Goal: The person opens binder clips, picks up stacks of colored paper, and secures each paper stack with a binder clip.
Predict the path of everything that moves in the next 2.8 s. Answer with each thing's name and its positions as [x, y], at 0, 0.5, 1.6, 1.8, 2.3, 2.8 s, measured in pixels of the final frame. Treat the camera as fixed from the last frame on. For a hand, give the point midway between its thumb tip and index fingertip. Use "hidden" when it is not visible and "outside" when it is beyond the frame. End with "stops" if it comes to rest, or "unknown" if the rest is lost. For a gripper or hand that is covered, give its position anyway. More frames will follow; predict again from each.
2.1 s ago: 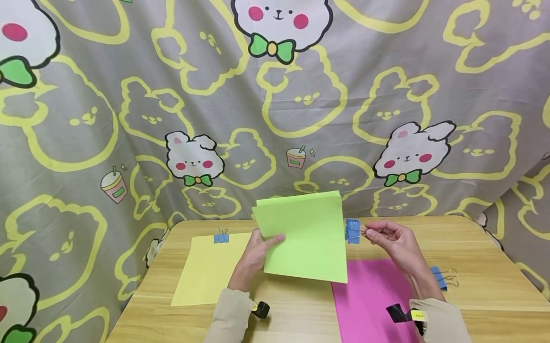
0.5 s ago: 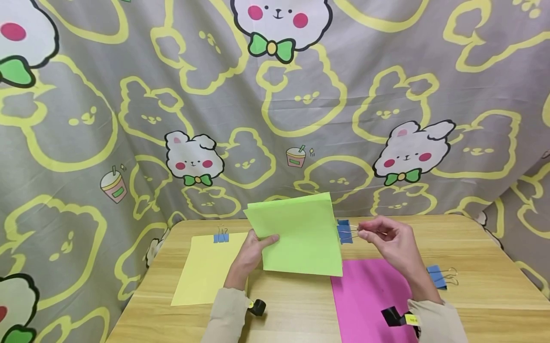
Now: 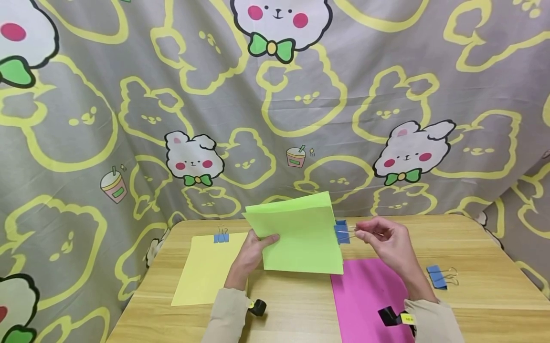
green paper stack: [297, 234] [301, 237] [304, 233] [309, 242] [311, 249] [311, 281]
blue binder clip: [342, 232] [337, 234] [339, 231] [341, 233] [342, 233] [326, 249]
left hand: [279, 230] [283, 232] [285, 237] [283, 236] [278, 235] [294, 249]
right hand: [359, 232] [354, 232] [354, 225] [355, 224] [354, 223] [331, 235]

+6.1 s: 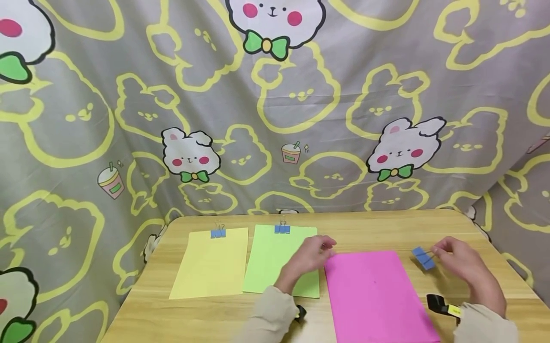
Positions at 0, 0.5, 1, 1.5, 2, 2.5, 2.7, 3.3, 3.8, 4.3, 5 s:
magenta paper stack: [376, 295] [376, 295] [378, 296] [379, 295] [379, 295] [381, 300] [377, 290] [355, 255] [313, 218] [295, 218] [301, 226]
blue binder clip: hidden [426, 259] [428, 261] [430, 261] [430, 261] [431, 262] [436, 262] [434, 255] [427, 254] [425, 254] [414, 246]
left hand: [336, 251] [359, 270] [363, 275] [363, 276] [365, 278] [356, 271] [358, 265] [332, 239] [292, 217] [280, 224] [284, 231]

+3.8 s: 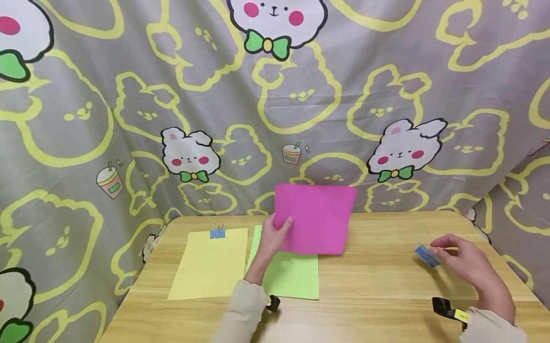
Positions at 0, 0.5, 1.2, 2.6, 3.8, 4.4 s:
magenta paper stack: [314, 219] [296, 219] [302, 227] [302, 233] stops
blue binder clip: [428, 256] [426, 256] [415, 248] [395, 240] [377, 236] [371, 235]
left hand: [292, 218] [280, 225] [284, 232] stops
right hand: [434, 247] [432, 248] [430, 244] [408, 240] [391, 235] [386, 232]

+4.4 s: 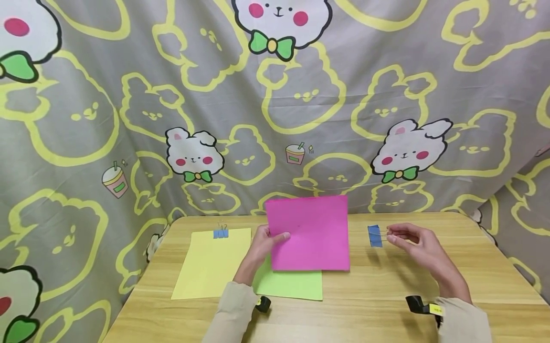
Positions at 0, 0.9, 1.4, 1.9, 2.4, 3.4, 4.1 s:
magenta paper stack: [309, 233] [315, 236] [319, 238] [322, 239] [322, 238] [342, 246] [355, 265]
blue binder clip: [376, 236] [367, 236] [361, 237] [357, 237] [356, 237] [370, 226] [372, 232]
left hand: [290, 234] [294, 236] [298, 237] [300, 238] [301, 239] [303, 237] [318, 269]
right hand: [390, 233] [382, 234] [376, 235] [373, 234] [370, 234] [384, 219] [382, 222]

